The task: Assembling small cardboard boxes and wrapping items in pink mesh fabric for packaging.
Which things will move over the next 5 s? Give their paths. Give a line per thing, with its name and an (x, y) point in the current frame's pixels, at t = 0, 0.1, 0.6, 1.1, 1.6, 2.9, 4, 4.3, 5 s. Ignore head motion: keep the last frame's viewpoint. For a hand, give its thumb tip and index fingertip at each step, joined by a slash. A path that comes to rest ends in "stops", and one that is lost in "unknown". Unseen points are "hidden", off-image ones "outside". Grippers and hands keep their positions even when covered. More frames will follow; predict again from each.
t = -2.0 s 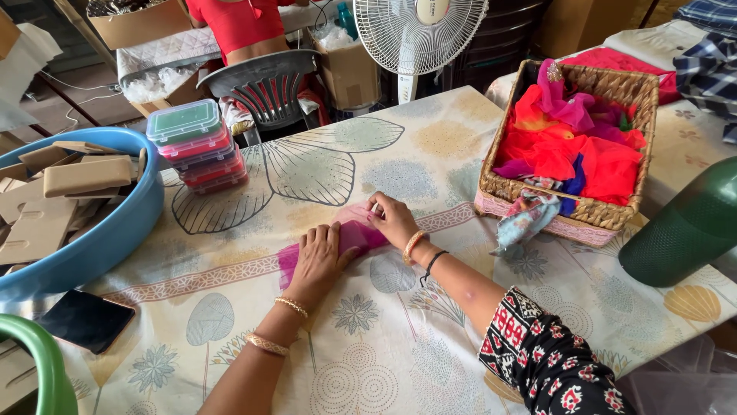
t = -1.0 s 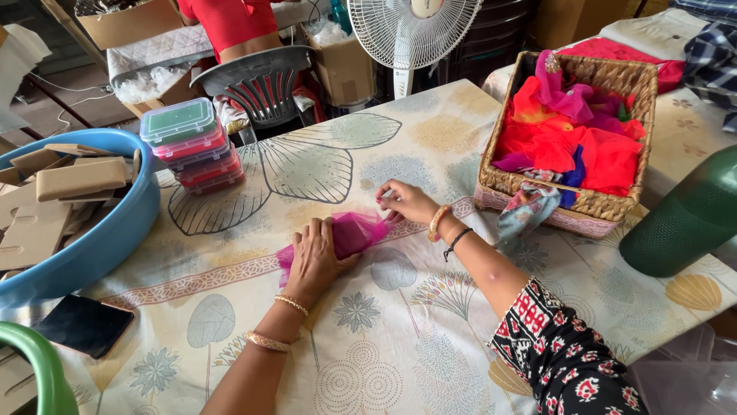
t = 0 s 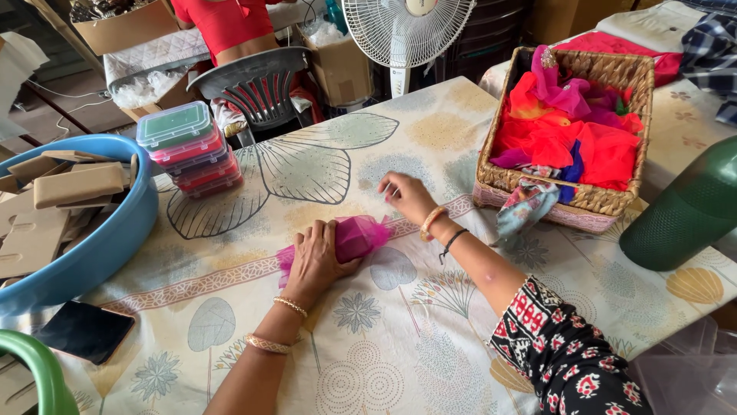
left hand: (362, 261)/(333, 222) (362, 261)/(333, 223) (366, 258)/(330, 216) (363, 258)/(329, 212) (359, 253)/(327, 210) (363, 261)/(342, 213) (314, 241)/(319, 242) (310, 239)/(316, 236) (306, 239)/(316, 238)
right hand: (380, 201)/(378, 196) (379, 187)/(381, 182) (353, 236)/(347, 219) (378, 247)/(354, 222) (374, 222)/(361, 220) (369, 211)/(359, 221) (367, 214)/(360, 215) (359, 231)/(350, 222) (354, 237)/(348, 221)

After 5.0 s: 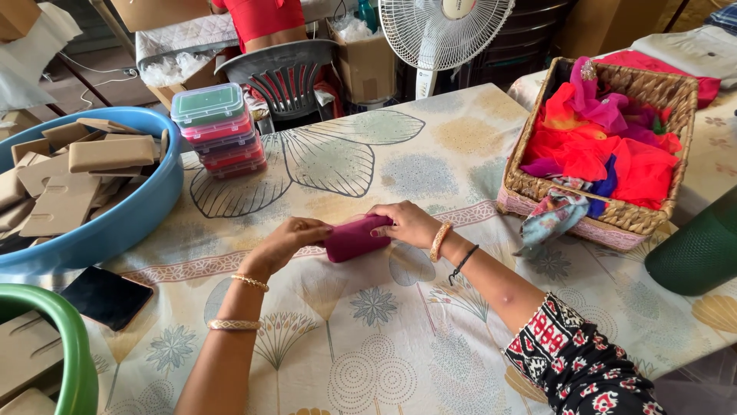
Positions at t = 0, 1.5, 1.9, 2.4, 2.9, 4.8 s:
magenta mesh-wrapped cardboard piece: (358, 239) (359, 240) (358, 242) (363, 237) (372, 229) (372, 229)
left hand: (325, 230)/(335, 231) (332, 222)/(318, 215) (331, 225)/(322, 210) (364, 238)/(343, 224) (328, 210)/(323, 214) unknown
right hand: (373, 233)/(368, 217) (371, 225)/(382, 210) (370, 226)/(369, 215) (372, 223)/(368, 214) (388, 208)/(386, 201) outside

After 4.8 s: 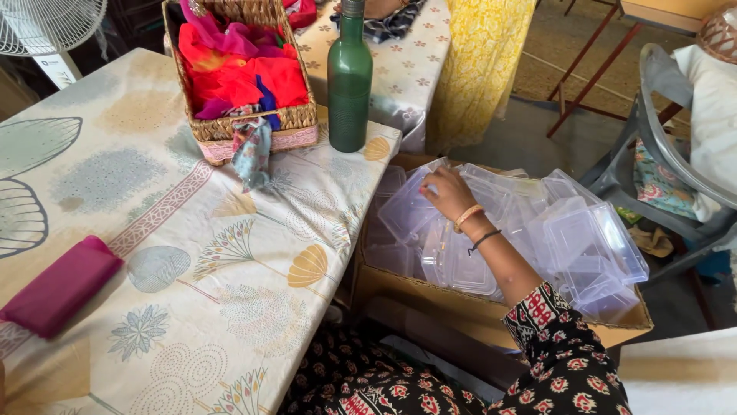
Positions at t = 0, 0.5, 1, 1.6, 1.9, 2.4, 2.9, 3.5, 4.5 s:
clear plastic box with hinged lid: (447, 248) (446, 252) (436, 217) (152, 252) (119, 307) (139, 350) (156, 348) (138, 342) (135, 316)
light blue patterned rag: (251, 152) (251, 152) (251, 152) (251, 152) (251, 166) (230, 190) (65, 335) (212, 264) (101, 329)
right hand: (420, 196)/(425, 188) (448, 271)/(420, 253) (450, 220)/(438, 193) (184, 215)/(176, 196) (237, 184)/(230, 147) (231, 179)/(222, 167) (132, 337)/(96, 323) (174, 253)/(160, 248) (113, 347)/(74, 351)

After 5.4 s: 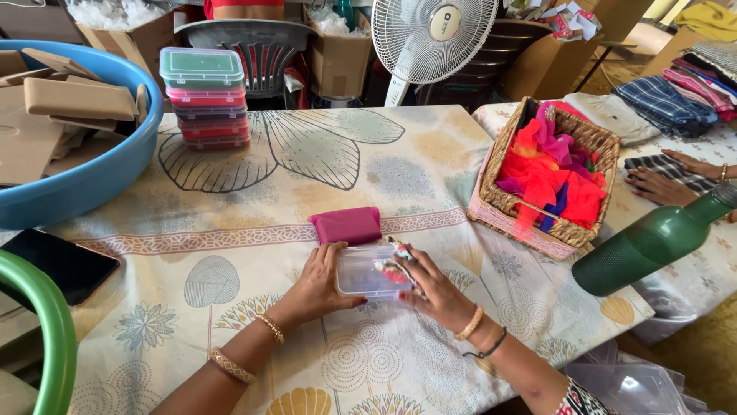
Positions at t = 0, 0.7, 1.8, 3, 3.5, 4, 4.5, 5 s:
clear plastic box with hinged lid: (371, 272) (367, 261) (349, 241) (374, 277) (375, 244) (370, 255) (346, 224) (291, 198)
light blue patterned rag: (396, 266) (391, 247) (386, 233) (356, 246) (346, 293) (457, 210) (510, 186) (519, 192)
left hand: (366, 305)/(344, 243) (358, 300)/(337, 224) (343, 263)/(314, 218) (358, 314)/(347, 236) (353, 309)/(342, 234) (358, 306)/(343, 228) (348, 275)/(309, 207) (306, 235)/(249, 191)
right hand: (402, 291)/(396, 253) (397, 285)/(389, 243) (379, 242)/(380, 228) (364, 256)/(351, 233) (355, 289)/(345, 275) (445, 215)/(441, 204) (514, 191)/(522, 194) (523, 181)/(533, 180)

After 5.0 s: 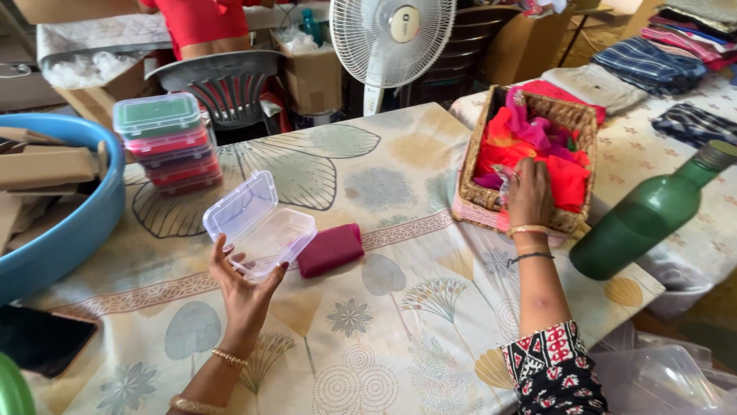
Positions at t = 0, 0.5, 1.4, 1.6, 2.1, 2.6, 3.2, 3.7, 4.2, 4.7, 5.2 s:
magenta mesh-wrapped cardboard piece: (329, 250) (329, 250) (330, 258) (335, 258) (326, 228) (294, 257) (308, 255) (305, 259) (303, 263) (310, 269) (309, 269)
clear plastic box with hinged lid: (265, 233) (248, 240) (233, 245) (237, 243) (278, 254) (289, 251) stops
light blue patterned rag: (504, 187) (510, 191) (521, 199) stops
left hand: (287, 268)/(221, 232) (283, 266)/(221, 236) (281, 272)/(225, 241) (279, 272)/(223, 240) (294, 292)/(265, 249) (294, 270)/(271, 242) (293, 276)/(283, 259) (293, 275)/(283, 258) (293, 272)/(279, 262) (282, 267)/(278, 261) (282, 271)/(274, 253)
right hand: (508, 174)/(518, 171) (482, 171)/(493, 174) (328, 269)/(333, 241) (335, 269)/(339, 245) (337, 242)/(341, 215) (303, 276)/(299, 243) (332, 258)/(326, 232) (324, 259)/(308, 238) (319, 257)/(315, 239) (313, 242)/(312, 240) (320, 242)/(319, 237)

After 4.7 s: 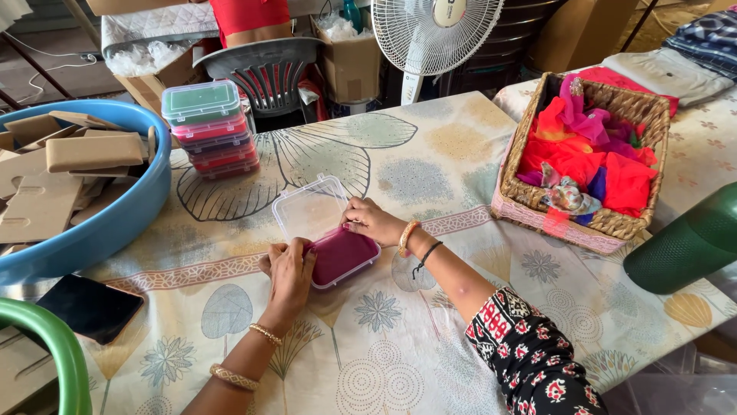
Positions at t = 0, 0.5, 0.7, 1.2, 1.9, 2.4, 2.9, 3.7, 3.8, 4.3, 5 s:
magenta mesh-wrapped cardboard piece: (341, 255) (340, 255) (338, 255) (338, 255) (344, 259) (348, 263) stops
clear plastic box with hinged lid: (328, 236) (328, 236) (328, 236) (328, 236) (328, 236) (328, 236) (328, 236) (328, 236) (328, 236) (328, 236) (340, 259)
left hand: (313, 252)/(310, 245) (313, 255)/(306, 238) (313, 256)/(305, 236) (313, 259)/(306, 238) (324, 259)/(317, 248) (337, 264)/(316, 259) (340, 270)/(316, 272) (320, 266)/(310, 274) (318, 265)/(308, 268) (319, 265)/(314, 265) (283, 243)/(301, 240)
right hand: (345, 229)/(344, 227) (352, 230)/(350, 224) (348, 233)/(345, 224) (344, 245)/(343, 228) (343, 254)/(339, 224) (345, 256)/(341, 240) (350, 256)/(354, 247) (356, 243)/(356, 239) (358, 242)/(357, 240) (359, 241)/(364, 229) (378, 246)/(355, 230)

